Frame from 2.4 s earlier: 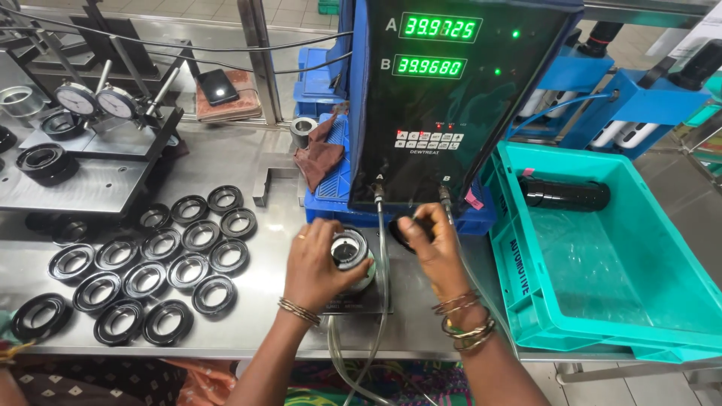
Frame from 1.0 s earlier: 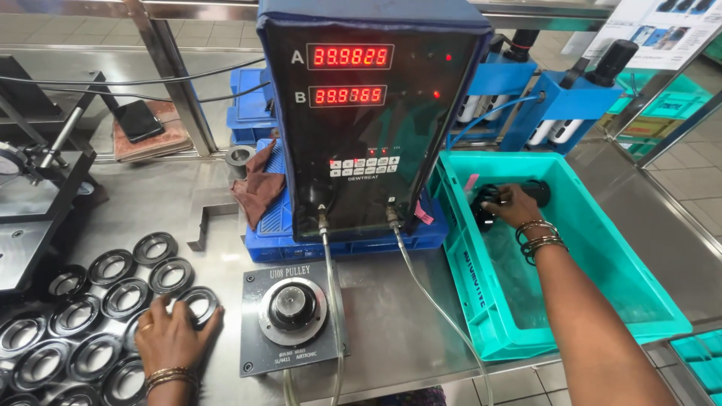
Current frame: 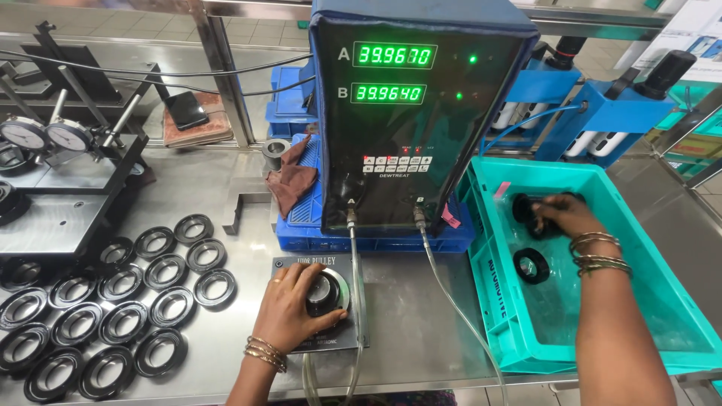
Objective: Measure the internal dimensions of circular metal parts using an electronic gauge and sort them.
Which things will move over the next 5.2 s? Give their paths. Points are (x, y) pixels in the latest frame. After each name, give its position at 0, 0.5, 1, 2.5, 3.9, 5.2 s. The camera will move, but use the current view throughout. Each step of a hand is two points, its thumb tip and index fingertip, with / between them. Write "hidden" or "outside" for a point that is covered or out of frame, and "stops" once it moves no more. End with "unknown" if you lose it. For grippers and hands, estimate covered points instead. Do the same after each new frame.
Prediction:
black metal ring: (322, 293) (238, 246) (246, 228) (104, 318) (104, 318) hidden
black metal ring: (544, 219) (343, 256) (291, 284) (253, 238) (163, 287) hidden
black metal ring: (553, 219) (354, 259) (292, 281) (314, 294) (304, 288) (251, 216)
black metal ring: (530, 266) (530, 266) (530, 266) (530, 266) (543, 225) (310, 292)
left hand: (343, 315)/(322, 265) (263, 246)/(236, 249) (262, 240)/(256, 228) (289, 239)/(257, 239) (333, 304)/(304, 257) (264, 230)/(258, 221)
right hand: (534, 207)/(540, 206) (344, 272)/(349, 244) (306, 311)/(293, 287) (311, 292)/(325, 276) (546, 211)/(540, 217) (302, 316)/(300, 274)

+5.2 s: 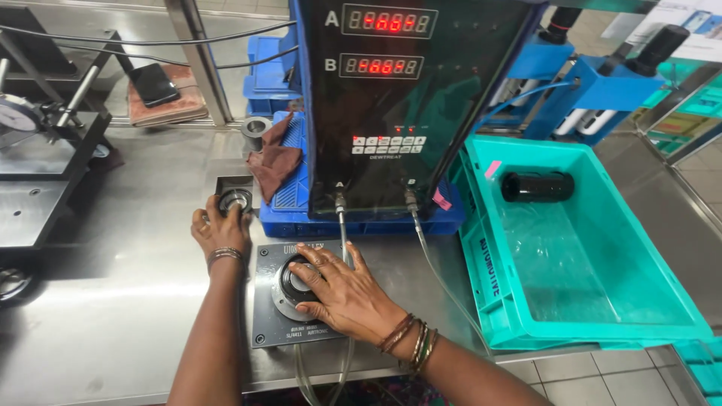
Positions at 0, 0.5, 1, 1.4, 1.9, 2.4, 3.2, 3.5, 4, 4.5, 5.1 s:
black metal ring: (235, 203) (156, 248) (118, 260) (83, 271) (31, 287) stops
black metal ring: (302, 280) (306, 279) (306, 279) (311, 277) (312, 277) (224, 230) (228, 203) (235, 244) (143, 281) stops
black metal ring: hidden hidden (524, 196) (533, 220) (536, 213) (401, 237) (299, 274) (302, 283) (306, 282) (303, 284) (229, 241)
black metal ring: hidden hidden hidden hidden (544, 208) (415, 230) (304, 266) (341, 257) (386, 258) (369, 259) (301, 266)
black metal ring: hidden hidden hidden hidden (552, 200) (430, 224) (306, 261) (355, 259) (400, 255) (383, 253) (302, 261)
left hand: (250, 217)/(242, 208) (184, 266)/(174, 260) (192, 262)/(175, 260) (340, 310)/(304, 250) (337, 289)/(311, 253) (252, 238)/(233, 234) (249, 221)/(232, 209) (261, 249)/(239, 240) (335, 303)/(298, 250) (332, 294)/(310, 258) (257, 249)/(239, 243)
right hand: (298, 307)/(292, 263) (536, 148)/(534, 140) (531, 197)/(526, 176) (524, 222)/(543, 201) (533, 205)/(539, 195) (402, 255)/(422, 214) (288, 308)/(270, 291) (325, 277)/(336, 254) (390, 259)/(394, 244) (365, 260)/(368, 239) (304, 298)/(268, 281)

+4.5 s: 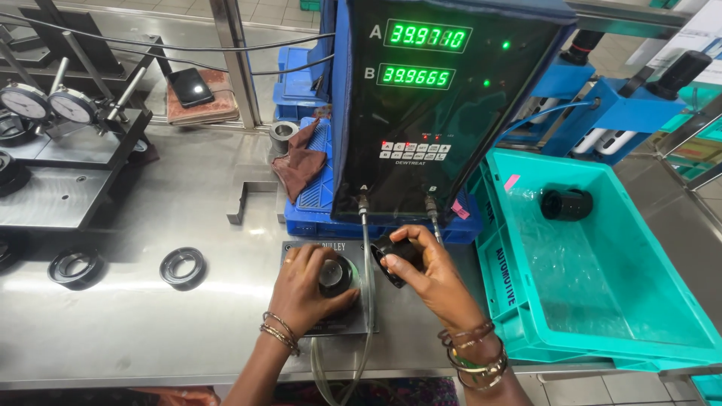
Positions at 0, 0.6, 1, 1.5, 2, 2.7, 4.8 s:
black metal ring: (333, 276) (259, 236) (260, 207) (178, 258) (136, 270) stops
black metal ring: (393, 259) (327, 262) (319, 271) (328, 277) (335, 276) (267, 223) hidden
black metal ring: (406, 255) (335, 259) (327, 263) (399, 247) (411, 249) (343, 271) (313, 283)
black metal ring: hidden hidden hidden hidden hidden (560, 198) (589, 195)
black metal ring: hidden hidden hidden hidden hidden (570, 198) (593, 195)
black metal ring: hidden hidden hidden hidden hidden (580, 199) (597, 195)
left hand: (354, 292)/(335, 255) (281, 247)/(263, 240) (275, 222)/(265, 216) (209, 270)/(187, 270) (342, 298)/(330, 251) (295, 227)/(266, 219) unknown
right hand: (389, 260)/(392, 240) (329, 292)/(297, 273) (319, 296)/(298, 277) (390, 244)/(396, 232) (405, 242)/(411, 230) (333, 269)/(346, 250) (622, 198)/(594, 205)

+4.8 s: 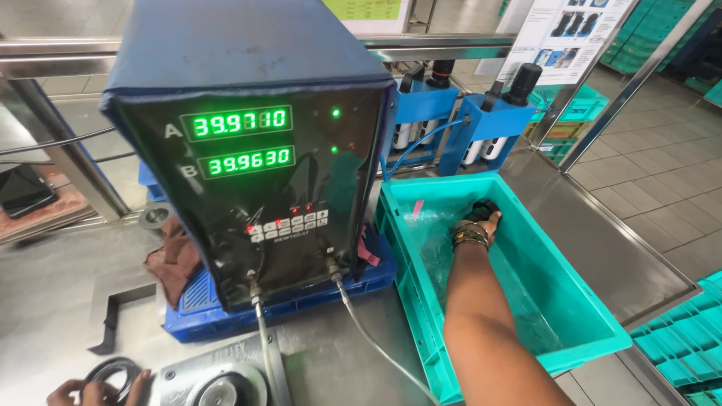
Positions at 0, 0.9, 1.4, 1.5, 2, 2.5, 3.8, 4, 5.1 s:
black metal ring: (226, 392) outside outside outside (122, 355) outside outside stops
black metal ring: (479, 212) (369, 321) outside outside outside outside outside outside hidden
black metal ring: (483, 211) (385, 317) (227, 392) outside outside (308, 372) outside outside outside
black metal ring: (486, 210) (394, 336) outside outside outside (308, 389) outside outside outside
black metal ring: (491, 210) (407, 342) outside outside outside (324, 379) outside outside (294, 401)
right hand: (504, 211)/(486, 220) (399, 317)/(406, 283) outside/(200, 400) outside outside (294, 389)/(307, 355) outside outside (274, 405)/(286, 371)

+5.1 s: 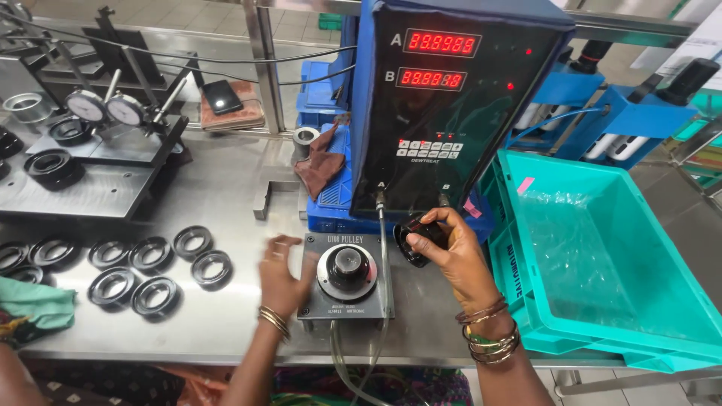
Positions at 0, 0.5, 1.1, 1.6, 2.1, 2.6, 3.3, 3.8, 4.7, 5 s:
black metal ring: (347, 267) (351, 266) (282, 236) (284, 202) (258, 253) (200, 246) stops
black metal ring: (413, 242) (414, 244) (344, 253) (350, 265) (350, 265) (354, 262) (283, 231) (283, 207) (216, 270) (216, 270)
black metal ring: (428, 238) (427, 240) (348, 247) (381, 247) (402, 236) (410, 234) (339, 264) (347, 261) (349, 270) (353, 264)
left hand: (312, 261)/(299, 242) (366, 288)/(354, 242) (302, 239)/(279, 239) (296, 219)/(290, 209) (280, 260)/(260, 257) (365, 279)/(339, 241) (304, 229)/(277, 226) (299, 220)/(290, 212) (290, 264)/(275, 250) (376, 281)/(356, 237)
right hand: (411, 238)/(422, 222) (410, 241)/(422, 224) (331, 279)/(322, 259) (361, 256)/(369, 231) (391, 243)/(399, 226) (393, 240)/(403, 222) (330, 273)/(335, 258) (339, 284)/(351, 275) (497, 268)/(512, 246) (530, 222)/(535, 207)

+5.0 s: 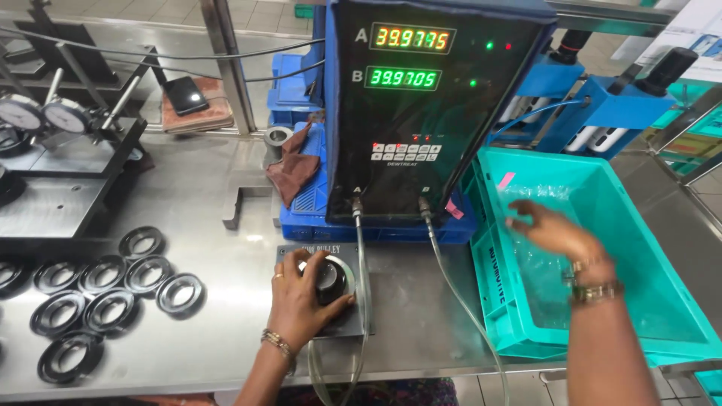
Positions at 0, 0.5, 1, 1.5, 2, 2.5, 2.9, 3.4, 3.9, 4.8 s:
black metal ring: (325, 280) (319, 279) (318, 277) (320, 278) (328, 276) (329, 277) (320, 282) (252, 254) (248, 221) (175, 276)
teal plastic crate: (587, 257) (587, 257) (587, 257) (587, 257) (587, 257) (605, 269) (643, 255) (601, 249) stops
small pink tag: (505, 180) (505, 174) (506, 165) (538, 144) hidden hidden hidden hidden hidden hidden
left hand: (348, 299)/(325, 253) (328, 306)/(331, 257) (331, 303)/(331, 257) (329, 306)/(330, 262) (338, 302)/(335, 260) (343, 300)/(331, 257) (339, 297)/(314, 260) (272, 259)/(255, 255) (267, 233)/(254, 226) (296, 189)/(296, 190)
right hand: (507, 223)/(512, 207) (494, 181)/(515, 180) (498, 173)/(524, 161) (516, 146)/(522, 142) (457, 183)/(452, 176) (493, 217)/(480, 187) (529, 226)/(528, 189) (427, 273)/(429, 265) (430, 289)/(433, 280) (450, 307)/(428, 284)

